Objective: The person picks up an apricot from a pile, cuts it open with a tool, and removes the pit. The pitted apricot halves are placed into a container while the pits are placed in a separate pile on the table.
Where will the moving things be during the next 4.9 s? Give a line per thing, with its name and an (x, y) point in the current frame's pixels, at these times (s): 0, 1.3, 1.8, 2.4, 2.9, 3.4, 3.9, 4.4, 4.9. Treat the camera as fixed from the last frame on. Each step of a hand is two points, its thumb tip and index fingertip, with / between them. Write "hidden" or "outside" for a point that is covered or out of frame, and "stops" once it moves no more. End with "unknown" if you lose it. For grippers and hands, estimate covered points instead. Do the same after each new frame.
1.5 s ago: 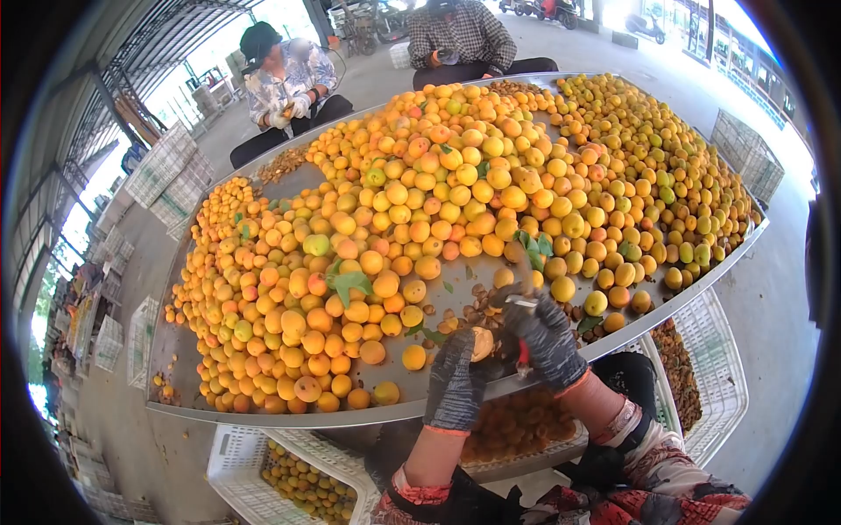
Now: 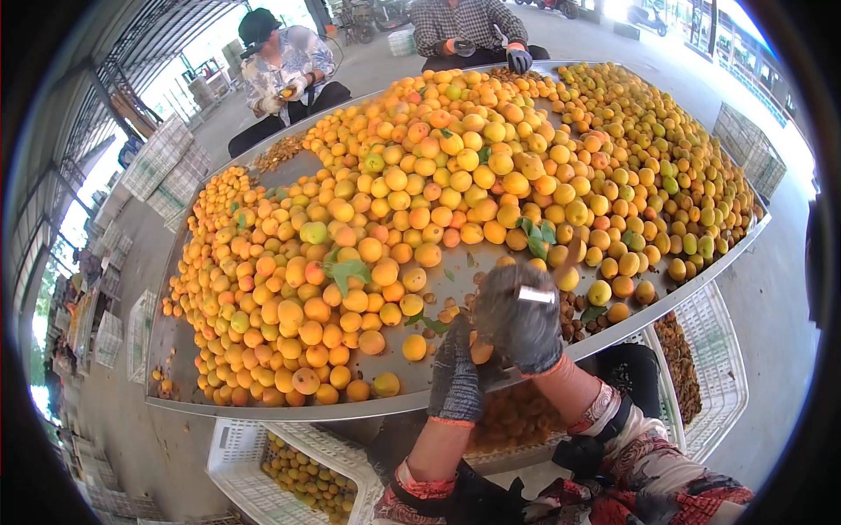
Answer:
curved pitting knife with red handle: (539, 294) (473, 335) (530, 277) (504, 289) (470, 304) (462, 322) (469, 319) (479, 327) (479, 328)
apricot: (472, 234) (472, 234) (472, 234) (467, 233) (446, 322) (434, 322) (454, 333) (448, 319) (461, 330)
left hand: (454, 319)/(475, 317) (455, 331)/(460, 318) (541, 415)/(541, 385) (525, 381)/(525, 357) (433, 325)/(460, 324) (431, 331)/(433, 311) (465, 337)/(454, 315) (464, 337)/(448, 316) (450, 336)/(452, 322)
right hand: (489, 303)/(495, 281) (476, 347)/(480, 322) (526, 290)/(526, 286) (472, 243)/(474, 222) (467, 338)/(455, 294) (486, 362)/(478, 335) (502, 364)/(487, 331) (503, 369)/(485, 340) (500, 364)/(494, 338)

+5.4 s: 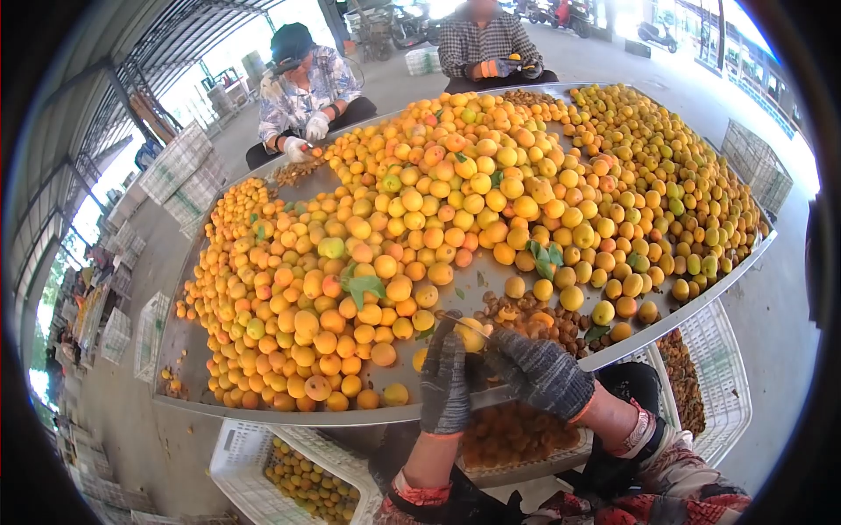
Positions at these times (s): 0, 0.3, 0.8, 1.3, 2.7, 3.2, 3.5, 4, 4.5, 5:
curved pitting knife with red handle: (480, 333) (473, 336) (472, 336) (469, 337) (486, 335) (528, 329) (521, 387) (572, 267) (536, 269) (518, 261)
apricot: (469, 335) (468, 337) (464, 337) (462, 336) (481, 351) (456, 344) (451, 344) (470, 350) (478, 353) (466, 342)
left hand: (457, 339)/(461, 324) (459, 336)/(464, 330) (468, 339)/(472, 333) (448, 336)/(454, 328) (460, 343)/(470, 335) (429, 335)/(456, 323) (428, 330)/(450, 323) (447, 327)/(468, 322) (457, 328)/(473, 328) (448, 319)/(471, 324)
right hand: (500, 371)/(492, 350) (493, 375)/(486, 346) (496, 377)/(490, 352) (497, 380)/(481, 353) (476, 375)/(480, 326) (524, 363)/(511, 338) (522, 409)/(511, 376) (546, 271)/(541, 257) (519, 273)/(512, 254) (504, 259)/(501, 251)

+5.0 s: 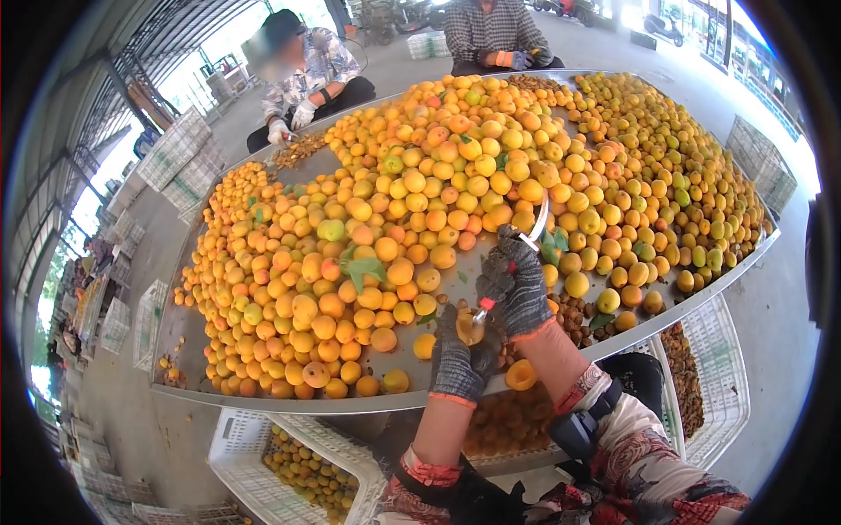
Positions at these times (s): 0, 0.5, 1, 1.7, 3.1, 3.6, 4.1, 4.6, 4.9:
curved pitting knife with red handle: (526, 244) (465, 333) (519, 278) (554, 374) (505, 255) (510, 296) (487, 319) (484, 322) (491, 325)
apricot: (469, 328) (452, 327) (464, 333) hidden hidden hidden hidden hidden hidden
apricot: hidden hidden hidden hidden (476, 269) (452, 310) (455, 320) (462, 326) (471, 330)
left hand: (452, 304)/(475, 310) (429, 304)/(459, 310) (447, 313)/(462, 312) (540, 409)/(539, 388) (470, 321)/(467, 304) (445, 323)/(437, 293) (441, 331)/(444, 298) (457, 336)/(456, 309) (479, 342)/(471, 311)
right hand: (511, 243)/(508, 234) (478, 350)/(461, 317) (507, 299)/(513, 268) (558, 397)/(551, 373) (490, 286)/(492, 244) (511, 326)/(505, 287) (513, 357)/(504, 330) (506, 362)/(500, 331) (523, 362)/(505, 338)

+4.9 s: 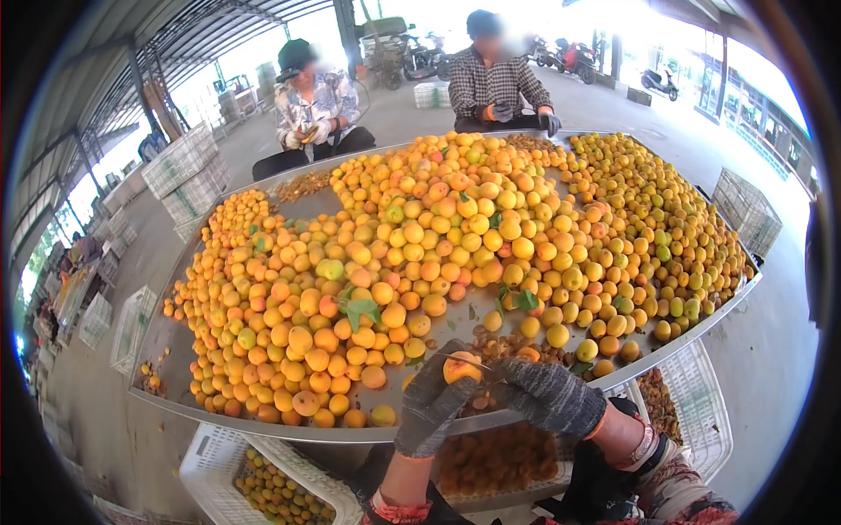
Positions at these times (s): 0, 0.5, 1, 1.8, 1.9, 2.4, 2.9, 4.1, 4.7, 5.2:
curved pitting knife with red handle: (480, 365) (475, 363) (486, 362) (456, 365) (449, 361) (522, 365) (509, 366) (524, 374) (566, 315) (540, 342)
apricot: (461, 369) (456, 361) (460, 357) (450, 365) (455, 365) (464, 373) (479, 375) (481, 370) (483, 386) (488, 386)
left hand: (469, 379)/(462, 352) (446, 365)/(441, 345) (460, 367)/(456, 348) (456, 361)/(456, 352) (459, 363)/(456, 350) (448, 369)/(456, 360) (450, 378)/(457, 364) (481, 375)/(474, 358) (464, 380)/(472, 374) (476, 384)/(469, 363)
right hand: (507, 398)/(492, 377) (491, 396)/(482, 368) (494, 394)/(485, 364) (476, 402)/(467, 371) (477, 408)/(467, 382) (508, 397)/(504, 353) (480, 395)/(488, 355) (507, 389)/(504, 369) (543, 311)/(543, 290) (520, 337)/(520, 311)

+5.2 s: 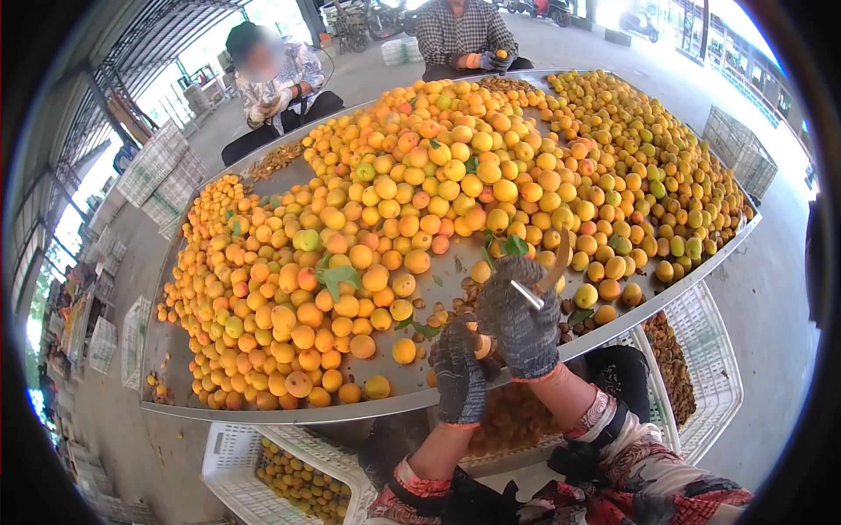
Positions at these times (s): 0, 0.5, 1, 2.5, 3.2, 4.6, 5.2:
curved pitting knife with red handle: (528, 294) (529, 266) (509, 280) (478, 241) (425, 214) (465, 319) (439, 331)
apricot: (481, 345) (479, 341) (466, 337) hidden hidden hidden hidden
left hand: (467, 344)/(458, 322) (471, 347)/(457, 321) (439, 315)/(459, 314) (511, 385)/(509, 361) (493, 376)/(505, 356) (389, 327)/(415, 307) (385, 330)/(431, 312)
right hand: (505, 291)/(502, 261) (510, 262)/(510, 243) (512, 247)/(510, 239) (480, 262)/(481, 247) (433, 237)/(429, 208) (476, 357)/(467, 326) (455, 367)/(445, 323)

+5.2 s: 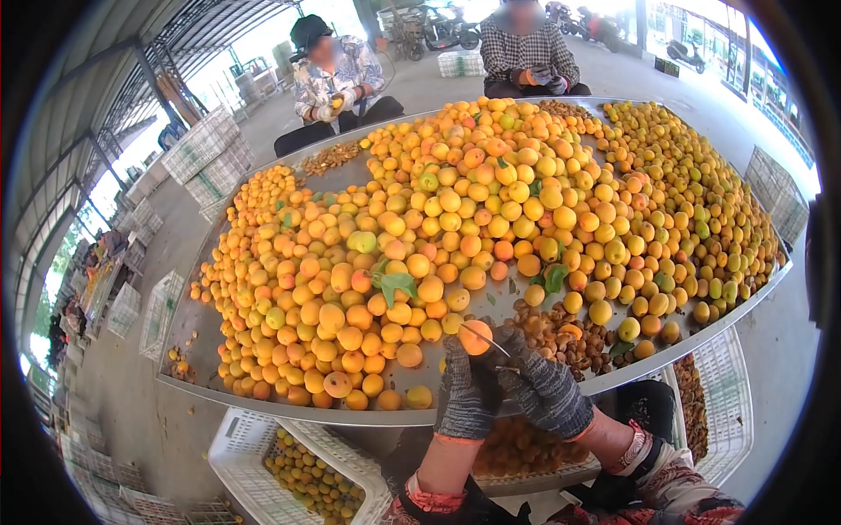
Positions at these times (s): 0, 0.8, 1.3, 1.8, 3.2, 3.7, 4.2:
curved pitting knife with red handle: (499, 349) (512, 342) (508, 335) (501, 343) (547, 361) (534, 352) (596, 340)
apricot: (474, 337) (486, 346) (494, 341) (492, 345) (469, 344) (517, 361) (506, 366)
left hand: (446, 342)/(490, 330) (477, 351)/(484, 343) (501, 352)/(500, 332) (502, 353)/(498, 334) (465, 344)/(477, 342) (495, 367)/(498, 345) (500, 364)/(510, 356)
right hand: (508, 385)/(507, 342) (539, 377)/(528, 351) (537, 377)/(518, 339) (527, 380)/(516, 350) (544, 394)/(536, 367) (506, 383)/(513, 340) (600, 342)/(578, 333)

